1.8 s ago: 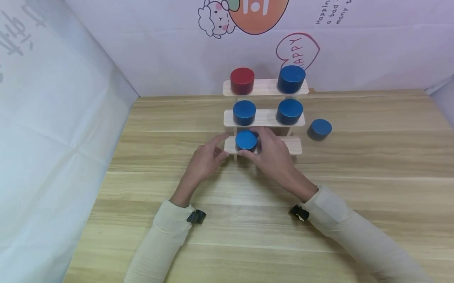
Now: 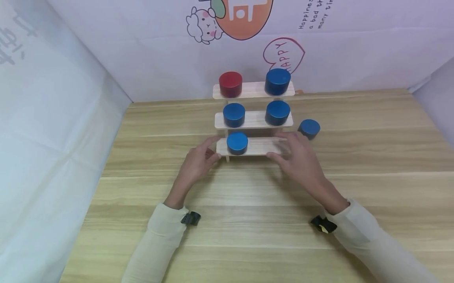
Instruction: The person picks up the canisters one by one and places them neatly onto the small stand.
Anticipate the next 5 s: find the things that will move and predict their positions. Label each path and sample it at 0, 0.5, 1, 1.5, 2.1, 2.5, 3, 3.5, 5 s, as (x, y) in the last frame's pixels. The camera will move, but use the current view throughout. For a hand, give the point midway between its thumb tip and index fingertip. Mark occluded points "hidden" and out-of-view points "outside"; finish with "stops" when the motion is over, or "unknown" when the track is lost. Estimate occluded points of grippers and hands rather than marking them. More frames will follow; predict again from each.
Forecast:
right hand: (277, 144) (289, 146) (307, 142) (319, 143) (333, 141) (342, 137) (334, 130) (323, 127) (316, 119)

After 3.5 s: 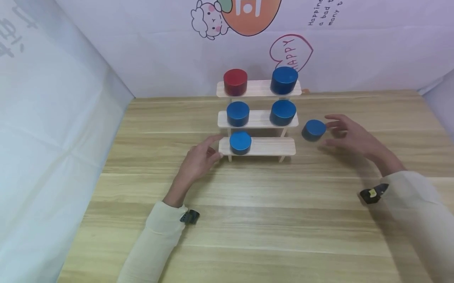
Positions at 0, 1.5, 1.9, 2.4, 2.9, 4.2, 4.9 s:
blue round canister: (314, 130) (317, 123) (318, 127) (321, 132) (313, 139) (288, 142) (282, 143)
right hand: (328, 128) (322, 119) (322, 123) (325, 130) (317, 136) (291, 140) (285, 140)

